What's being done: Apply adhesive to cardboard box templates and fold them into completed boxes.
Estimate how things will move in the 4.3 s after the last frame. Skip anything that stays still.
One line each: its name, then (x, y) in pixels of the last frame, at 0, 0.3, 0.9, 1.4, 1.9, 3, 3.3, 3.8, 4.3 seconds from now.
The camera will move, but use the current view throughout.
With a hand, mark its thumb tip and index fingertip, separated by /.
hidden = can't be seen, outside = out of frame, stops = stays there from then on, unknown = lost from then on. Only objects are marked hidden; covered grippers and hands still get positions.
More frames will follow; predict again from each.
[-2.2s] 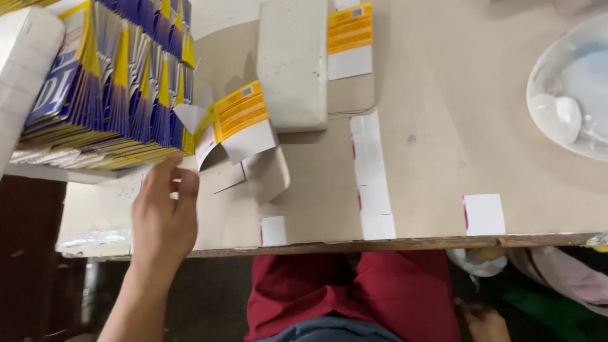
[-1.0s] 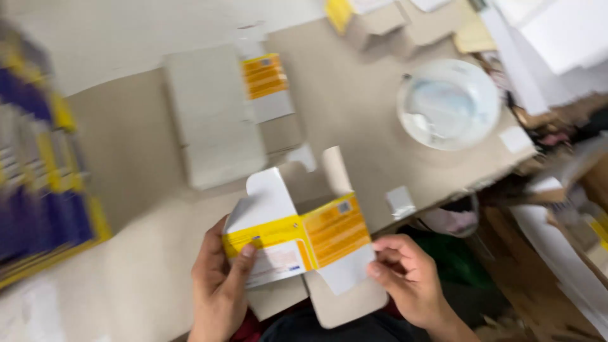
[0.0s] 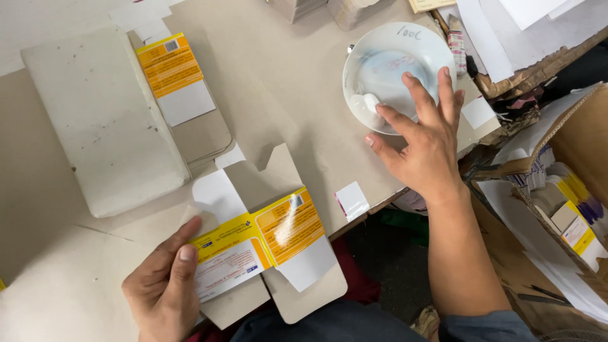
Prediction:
yellow and orange box template: (258, 245) (263, 245) (270, 254) (267, 254) (266, 251) outside (252, 323) (252, 312) (279, 249)
left hand: (192, 249)/(191, 225) (200, 237)/(205, 218) (206, 228)/(219, 215) (207, 228)/(218, 215) (204, 237)/(205, 207) (161, 337)/(204, 231) outside/(232, 302) (223, 279)/(231, 228) (225, 204)/(249, 197)
right hand: (367, 141)/(379, 115) (367, 146)/(382, 117) (313, 201)/(298, 185) (312, 203)/(300, 183) (321, 208)/(307, 198) (325, 311)/(337, 249) (327, 273)/(336, 212) (305, 305)/(330, 226) (336, 198)/(351, 137)

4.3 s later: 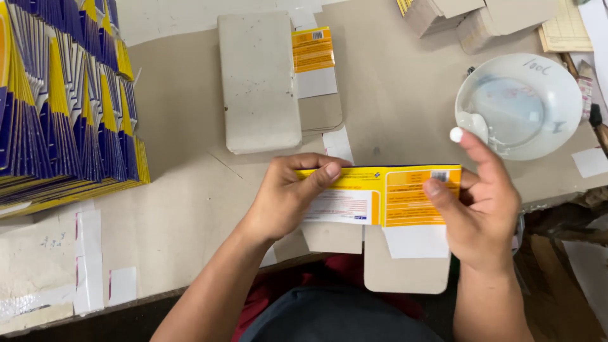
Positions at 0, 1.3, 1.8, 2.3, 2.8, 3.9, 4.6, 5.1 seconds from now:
white rectangular weight block: (259, 83) (285, 86) (263, 80) stops
yellow and orange box template: (380, 207) (315, 60) stops
yellow and orange box template: hidden outside outside (348, 252) (335, 245) (328, 244) (333, 241) (332, 242)
left hand: (335, 164)/(347, 168) (319, 76)/(261, 41) (329, 68)/(278, 23) (280, 225)/(303, 236) (290, 217)/(277, 178) (286, 218)/(284, 173) (272, 210)/(275, 182) (280, 217)/(277, 176)
right hand: (427, 184)/(452, 135) outside outside (427, 255)/(422, 166) (383, 211)/(382, 179) (332, 241)/(315, 216) (387, 210)/(375, 187) (352, 232)/(339, 202)

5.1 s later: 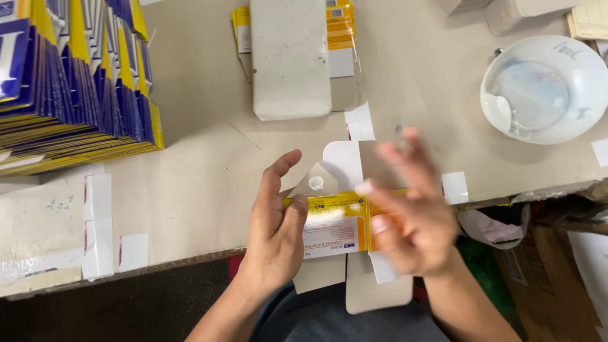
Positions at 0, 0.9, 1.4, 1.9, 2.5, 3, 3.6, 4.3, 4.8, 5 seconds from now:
white rectangular weight block: (291, 54) (291, 54) (291, 54) (291, 54) (286, 44) (285, 32) (291, 46) (286, 32) stops
yellow and orange box template: (351, 226) (396, 241) (411, 212) (490, 182) (429, 16) outside (364, 1) (352, 22) stops
yellow and orange box template: hidden outside outside outside outside outside outside outside (367, 229) (361, 242)
right hand: (377, 217)/(370, 185) (426, 212)/(445, 176) (415, 225)/(452, 197) (479, 174)/(531, 111) (385, 31)/outside (365, 12)/outside outside outside (457, 226)/(463, 139) (414, 210)/(419, 154)

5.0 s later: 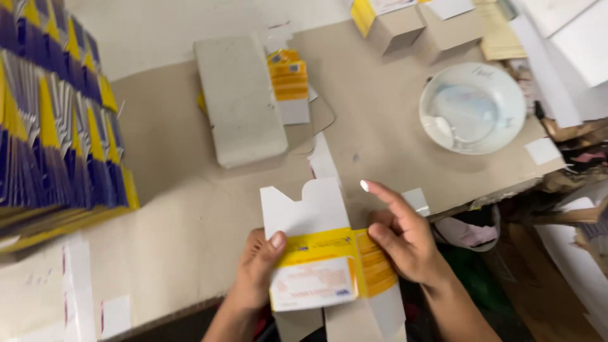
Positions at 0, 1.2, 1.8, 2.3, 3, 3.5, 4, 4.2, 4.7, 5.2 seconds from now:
white rectangular weight block: (240, 101) (240, 101) (240, 101) (240, 101) (240, 101) (247, 126) (245, 112) (252, 119) (242, 122) (242, 122)
yellow and orange box template: (333, 269) (316, 244) (327, 247) (332, 263) (354, 277) (369, 117) (294, 101) stops
yellow and orange box template: (416, 5) (416, 5) (416, 5) (416, 5) (416, 5) (416, 5) (416, 5) (416, 5) (416, 29) outside
left hand: (280, 243)/(303, 249) (286, 231)/(286, 201) (288, 243)/(270, 202) (290, 265)/(302, 261) (303, 248)/(321, 232) (289, 125)/(218, 89) (270, 114)/(205, 86) (282, 126)/(228, 100) (285, 122)/(236, 96) (287, 105)/(257, 85)
right hand: (372, 233)/(370, 185) (343, 237)/(327, 210) (383, 219)/(409, 175) (393, 230)/(406, 190) (403, 235)/(433, 191) (386, 108)/(414, 58) (296, 102)/(322, 59) (317, 95)/(342, 55) (426, 55)/outside (448, 25)/outside

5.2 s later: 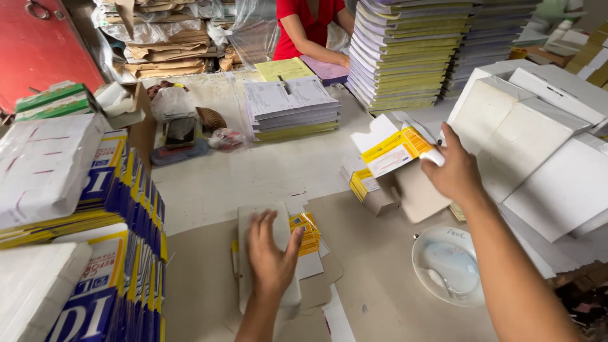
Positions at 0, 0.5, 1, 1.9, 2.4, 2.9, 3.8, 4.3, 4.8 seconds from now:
yellow and orange box template: (404, 154) (314, 237) (323, 268) (326, 272) (342, 341) outside outside outside outside
left hand: (298, 230)/(273, 213) (282, 231)/(288, 217) (288, 235)/(301, 236) (287, 241)/(296, 236) (292, 316)/(301, 303) (294, 318)/(304, 307) (300, 320)/(307, 298) outside/(304, 301) outside/(301, 323)
right hand: (418, 170)/(440, 130) (352, 248)/(350, 208) (355, 240)/(347, 213) (363, 241)/(382, 208) (424, 291)/(432, 263) (423, 284)/(432, 261) (386, 320)/(378, 299) outside/(357, 330) outside

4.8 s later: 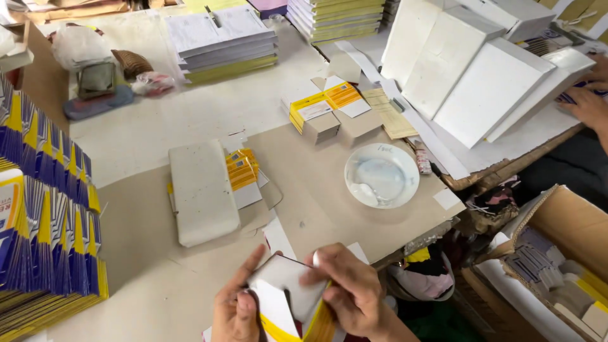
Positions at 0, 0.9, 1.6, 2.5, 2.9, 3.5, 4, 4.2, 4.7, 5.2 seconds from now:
white rectangular weight block: (203, 193) (203, 193) (203, 193) (203, 193) (201, 171) (171, 170) (148, 198) stops
yellow and orange box template: (293, 302) (330, 302) (303, 306) (309, 230) (276, 160) (241, 171) hidden hidden hidden hidden
bunch of folded yellow boxes: (243, 157) (243, 157) (243, 157) (243, 157) (243, 157) (228, 178) (274, 158) (258, 189) (264, 213) (267, 216)
left hand: (247, 297)/(262, 251) (273, 341)/(272, 308) (258, 290)/(271, 292) (250, 213)/(235, 203) (230, 180)/(171, 150) (173, 171)/(157, 162) (240, 192)/(185, 148) (281, 223)/(269, 188) (280, 245)/(248, 197) (276, 241)/(257, 211)
right hand: (328, 288)/(323, 250) (386, 337)/(398, 251) (342, 325)/(345, 285) (335, 211)/(356, 158) (284, 146)/(299, 119) (254, 156)/(272, 129) (308, 166)/(306, 89) (288, 207)/(276, 115) (345, 183)/(346, 154) (353, 191)/(339, 171)

